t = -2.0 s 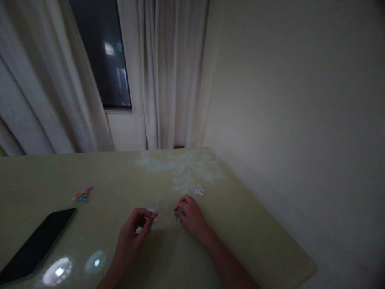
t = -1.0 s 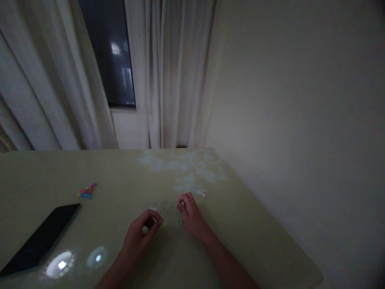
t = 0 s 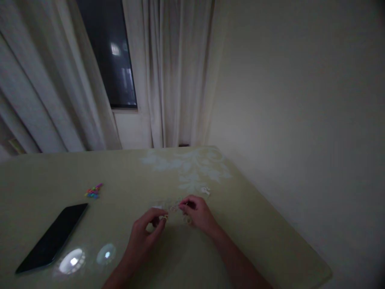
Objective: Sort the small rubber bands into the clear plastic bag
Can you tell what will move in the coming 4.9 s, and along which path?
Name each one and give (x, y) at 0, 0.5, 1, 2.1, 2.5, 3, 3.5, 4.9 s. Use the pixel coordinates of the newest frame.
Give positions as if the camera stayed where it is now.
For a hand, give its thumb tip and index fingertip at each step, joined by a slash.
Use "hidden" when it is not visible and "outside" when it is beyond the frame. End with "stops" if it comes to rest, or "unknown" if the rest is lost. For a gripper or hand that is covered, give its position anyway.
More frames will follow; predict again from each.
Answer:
right hand: (179, 206)/(179, 207) (191, 216)/(191, 216) (191, 216)/(188, 216) (179, 208)/(180, 211) (196, 217)/(195, 216) (198, 207)/(196, 207) (172, 218)/(175, 216) (191, 203)/(188, 203)

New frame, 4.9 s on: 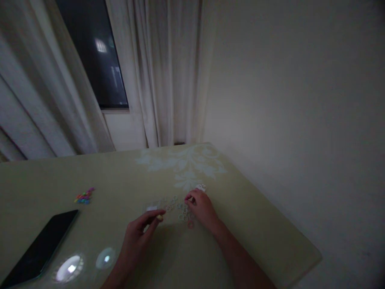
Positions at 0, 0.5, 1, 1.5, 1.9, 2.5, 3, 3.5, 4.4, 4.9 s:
bunch of yellow rubber bands: (161, 218) (162, 217) (161, 216) (143, 207) (145, 205) (148, 203) stops
left hand: (160, 217)/(163, 213) (161, 217)/(163, 215) (159, 216)/(162, 214) (139, 207)/(143, 204) (145, 200)/(151, 202) (153, 214)/(161, 209) (162, 217)/(169, 213) (160, 212)/(163, 210) (164, 214)/(165, 213) (164, 213)/(165, 212)
right hand: (187, 201)/(185, 201) (182, 204)/(180, 204) (180, 203)/(178, 203) (177, 205)/(175, 204) (182, 199)/(179, 198) (179, 202)/(177, 203) (165, 212)/(166, 216) (187, 199)/(185, 198) (170, 204)/(171, 208) (177, 202)/(172, 202)

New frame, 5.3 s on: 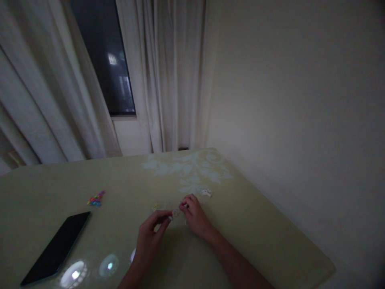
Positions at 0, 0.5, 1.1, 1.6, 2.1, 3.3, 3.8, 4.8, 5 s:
bunch of light blue rubber bands: (170, 218) (169, 215) (161, 209) (165, 213) (179, 227) (178, 224) (174, 223) stops
left hand: (170, 217)/(171, 216) (168, 215)/(170, 214) (162, 210)/(163, 209) (167, 214)/(166, 213) (178, 225)/(181, 225) (176, 225)/(181, 222) (173, 225)/(174, 221) (172, 224)/(176, 219) (173, 224)/(177, 220)
right hand: (181, 206)/(180, 209) (174, 210)/(175, 213) (174, 205)/(173, 207) (172, 205)/(172, 206) (173, 205)/(173, 204) (179, 225)/(182, 228) (188, 207)/(188, 210) (192, 216)/(192, 216) (193, 208)/(192, 209)

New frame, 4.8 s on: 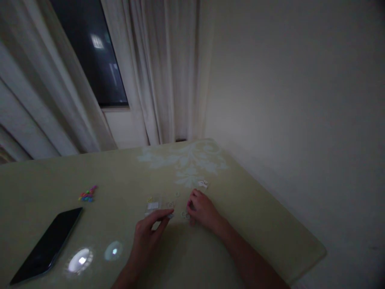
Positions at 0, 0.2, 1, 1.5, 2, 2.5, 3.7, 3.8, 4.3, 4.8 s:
bunch of light blue rubber bands: (170, 216) (170, 216) (168, 214) (167, 212) (174, 218) (168, 214) (162, 207) (158, 199) stops
left hand: (168, 216)/(172, 211) (169, 217)/(173, 213) (169, 215)/(170, 212) (166, 213)/(170, 208) (172, 218)/(175, 214) (169, 214)/(171, 211) (161, 208)/(164, 205) (156, 200)/(160, 199) (152, 198)/(156, 203) (151, 197)/(159, 199)
right hand: (188, 207)/(188, 207) (190, 200)/(189, 200) (174, 212)/(176, 212) (183, 223)/(182, 221) (173, 217)/(177, 220) (179, 198)/(177, 196) (179, 203)/(181, 208) (183, 198)/(185, 202) (188, 193)/(189, 196) (188, 197)/(188, 198)

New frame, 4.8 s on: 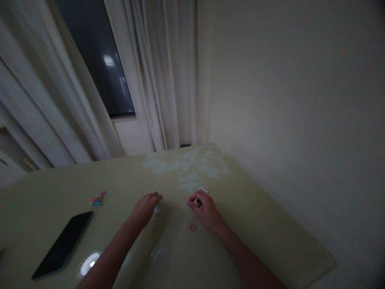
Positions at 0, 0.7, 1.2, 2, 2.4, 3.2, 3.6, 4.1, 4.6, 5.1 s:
left hand: (154, 203)/(161, 204) (172, 210)/(175, 214) (173, 209)/(175, 214) (178, 220)/(180, 216) (178, 221)/(182, 215) (174, 219)/(176, 215) (177, 224)/(179, 223) (179, 223)/(181, 223) (178, 220)/(179, 221) (178, 221)/(179, 220)
right hand: (189, 202)/(190, 204) (189, 226)/(188, 224) (188, 225)/(187, 223) (184, 215)/(184, 214) (182, 219)/(182, 217) (192, 224)/(191, 221) (187, 218)/(187, 217) (181, 224)/(181, 221) (198, 199)/(197, 199) (196, 208)/(195, 210)

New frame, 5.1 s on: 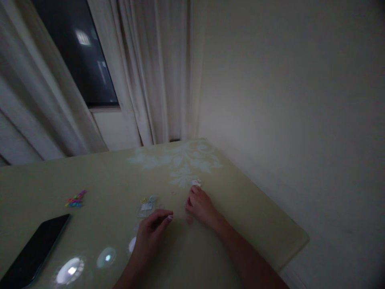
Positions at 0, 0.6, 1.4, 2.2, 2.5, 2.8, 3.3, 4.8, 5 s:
bunch of pale pink rubber bands: (170, 217) (170, 218) (166, 212) (169, 215) (167, 214) (137, 202) hidden hidden hidden
left hand: (172, 216)/(172, 215) (171, 218)/(172, 215) (167, 211)/(167, 210) (167, 216)/(171, 210) (163, 213)/(166, 211) (139, 203)/(138, 202) (132, 217)/(142, 209) (159, 220)/(168, 215) (159, 216)/(165, 216)
right hand: (188, 201)/(187, 203) (170, 218)/(173, 218) (175, 197)/(174, 195) (171, 210)/(174, 217) (172, 206)/(175, 209) (191, 186)/(191, 188) (192, 192)/(191, 194) (193, 196)/(191, 197) (193, 197)/(192, 198)

